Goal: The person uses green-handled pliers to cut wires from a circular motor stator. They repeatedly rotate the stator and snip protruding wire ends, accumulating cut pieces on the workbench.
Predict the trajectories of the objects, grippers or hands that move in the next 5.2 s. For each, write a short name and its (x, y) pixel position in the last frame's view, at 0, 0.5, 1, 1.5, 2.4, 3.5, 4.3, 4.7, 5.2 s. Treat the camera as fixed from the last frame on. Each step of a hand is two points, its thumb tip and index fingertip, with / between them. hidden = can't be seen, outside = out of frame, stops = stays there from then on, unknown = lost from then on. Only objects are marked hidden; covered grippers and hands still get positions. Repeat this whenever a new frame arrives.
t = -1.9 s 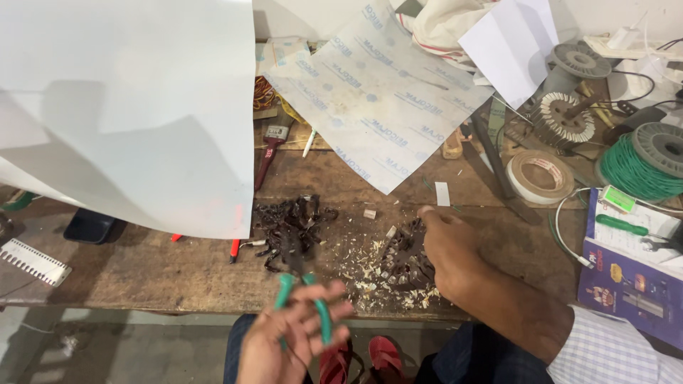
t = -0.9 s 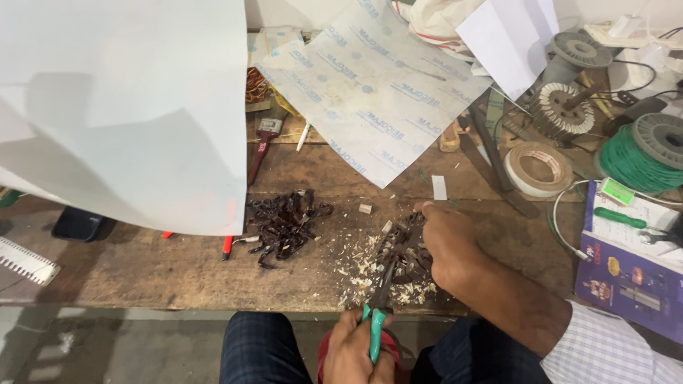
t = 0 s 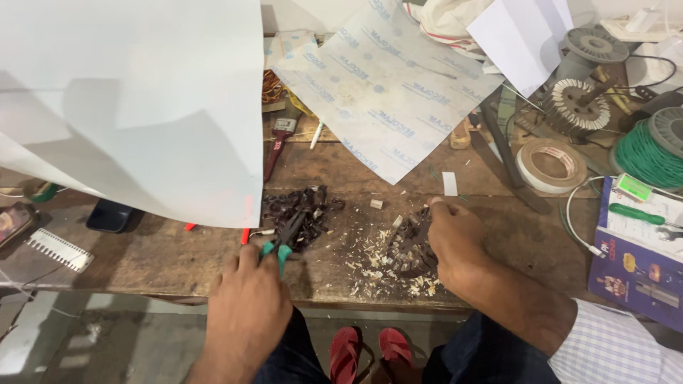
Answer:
green-handled pliers: (280, 247) (260, 239) (237, 240) (294, 154) (319, 150) stops
pile of dark cut wire pieces: (298, 217) (298, 217) (298, 217) (298, 217) (320, 198) (303, 207) stops
left hand: (275, 286)/(269, 268) (239, 273)/(236, 258) (213, 275)/(214, 265) (294, 176)/(279, 176) (340, 215)/(331, 178) (271, 234)/(268, 219) (279, 234)/(276, 227) (279, 236)/(273, 233) (278, 242)/(278, 229)
right hand: (435, 202)/(427, 212) (434, 201)/(425, 215) (436, 202)/(426, 209) (435, 200)/(425, 212) (434, 202)/(425, 208) (426, 222)/(425, 215) stops

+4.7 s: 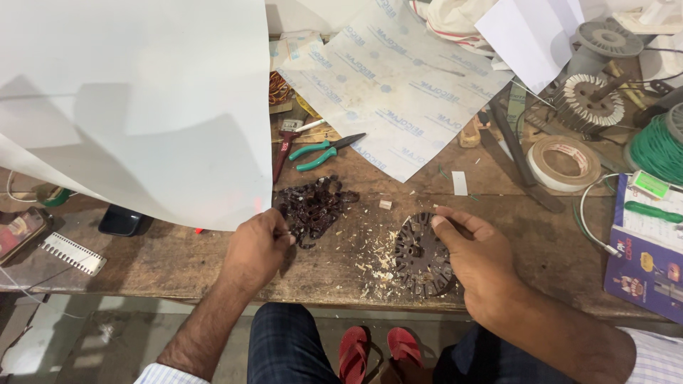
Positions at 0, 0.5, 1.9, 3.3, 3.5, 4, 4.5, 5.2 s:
pile of dark cut wire pieces: (312, 209) (312, 209) (312, 209) (312, 209) (312, 209) (302, 211) (312, 207) (290, 211)
left hand: (287, 238)/(281, 235) (286, 245)/(286, 231) (306, 266)/(309, 258) (322, 335)/(326, 320) (278, 266)/(280, 249) (281, 241)/(275, 219) (305, 200)/(306, 194) (290, 212)/(289, 203)
right hand: (436, 222)/(435, 216) (439, 221)/(436, 214) (344, 246)/(348, 236) (344, 245)/(339, 254) (344, 251)/(340, 255) (336, 229)/(334, 235) (326, 234)/(323, 235) (325, 222)/(315, 222)

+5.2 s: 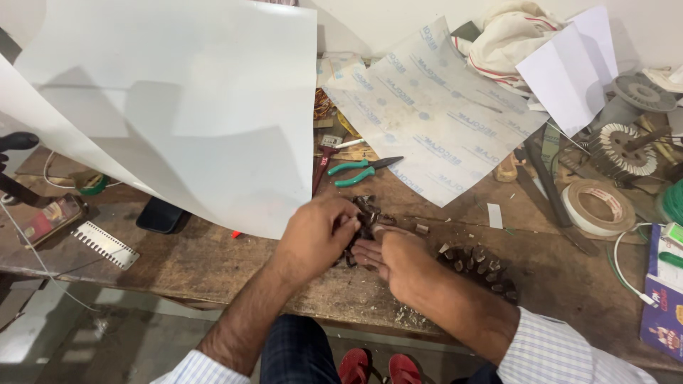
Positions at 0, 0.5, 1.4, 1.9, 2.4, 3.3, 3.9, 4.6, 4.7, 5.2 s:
pile of dark cut wire pieces: (361, 222) (355, 227) (355, 227) (355, 227) (355, 227) (355, 227) (356, 231) (347, 230) stops
left hand: (352, 223)/(351, 214) (360, 234)/(365, 224) (351, 320)/(358, 315) (372, 196)/(362, 191) (373, 197)/(366, 188) (354, 226)/(360, 219) (355, 223)/(357, 216) (329, 194)/(332, 197) (309, 207)/(312, 211) (256, 327)/(250, 313)
right hand: (376, 236)/(365, 235) (376, 230)/(366, 239) (388, 260)/(377, 268) (398, 275)/(384, 277) (390, 224)/(383, 226) (374, 226)/(364, 231) (375, 233)/(369, 233) (379, 228)/(372, 234) (381, 228)/(375, 233) (375, 209)/(370, 214)

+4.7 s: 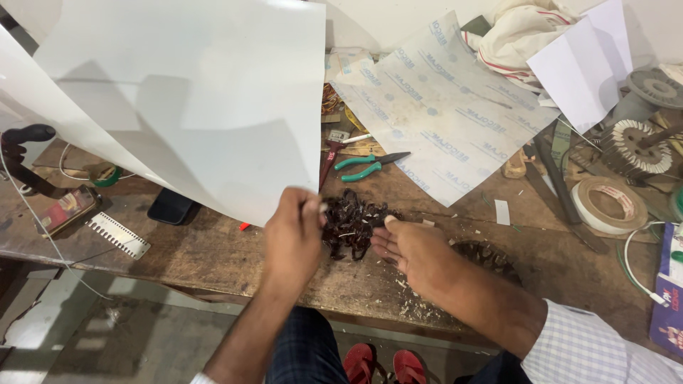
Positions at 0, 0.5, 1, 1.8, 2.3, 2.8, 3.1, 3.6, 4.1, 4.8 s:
left hand: (314, 201)/(317, 205) (261, 319)/(255, 305) (337, 211)/(340, 205) (347, 228)/(350, 214) (351, 226)/(354, 209) (353, 212)/(353, 205) (351, 207)/(353, 201) (344, 202)/(354, 193) (302, 185)/(308, 174) (214, 331)/(211, 322)
right hand: (386, 223)/(381, 228) (381, 204)/(376, 209) (399, 237)/(394, 242) (371, 213)/(363, 221) (366, 219)/(359, 225) (351, 229)/(354, 221) (350, 224)/(353, 224) (352, 232)/(353, 226) (357, 224)/(359, 220) (377, 213)/(375, 220)

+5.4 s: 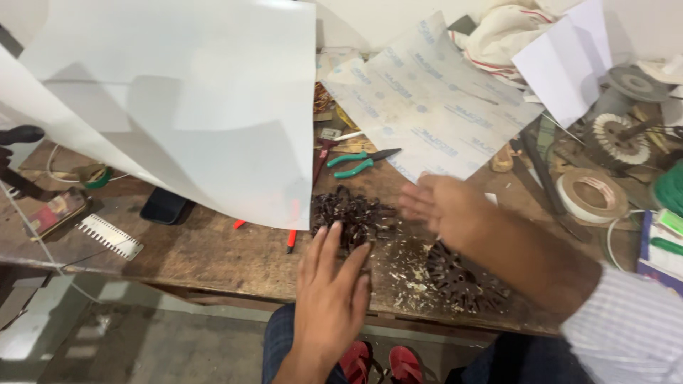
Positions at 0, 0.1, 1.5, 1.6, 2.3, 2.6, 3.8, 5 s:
green-handled pliers: (363, 161) (363, 161) (383, 160) (384, 160) (400, 315) (443, 304) (416, 327) (431, 309)
dark round motor stator: (467, 275) (467, 275) (570, 292) (578, 295) (590, 302) (593, 314) (549, 317) (560, 315)
pile of dark cut wire pieces: (351, 218) (352, 215) (372, 226) stops
left hand: (360, 274)/(362, 243) (377, 264)/(380, 233) (381, 183)/(365, 158) (382, 186)/(363, 162) (378, 337)/(384, 328) (417, 331)/(415, 313) (394, 351)/(402, 362) (408, 346)/(411, 309)
right hand: (424, 179)/(410, 189) (453, 175)/(438, 180) (506, 261)/(500, 263) (508, 262)/(499, 264) (515, 264)/(502, 259) (516, 273)/(501, 268) (508, 278)/(499, 276) (507, 282)/(492, 278)

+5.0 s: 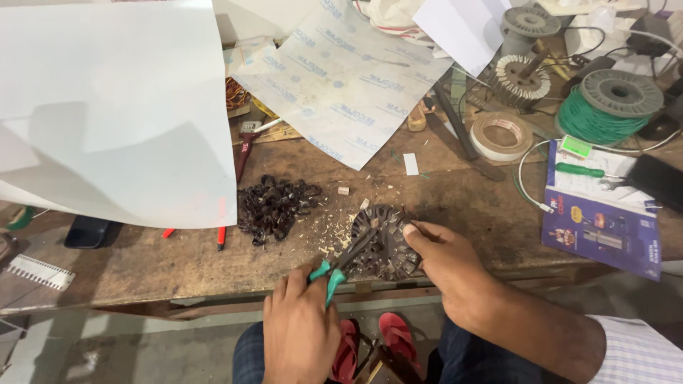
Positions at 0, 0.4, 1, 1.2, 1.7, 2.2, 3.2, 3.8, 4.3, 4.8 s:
green-handled pliers: (334, 271) (332, 281) (344, 262) (347, 264) (353, 275) (342, 269) (356, 264) (327, 301) (349, 266) (325, 304)
left hand: (326, 311)/(325, 276) (316, 315)/(319, 296) (324, 301)/(328, 276) (329, 299)/(332, 276) (335, 310)/(331, 298) (323, 304)/(324, 282) (331, 298)/(326, 301) (316, 322)/(308, 317) (332, 294)/(330, 282) (290, 335)/(302, 340)

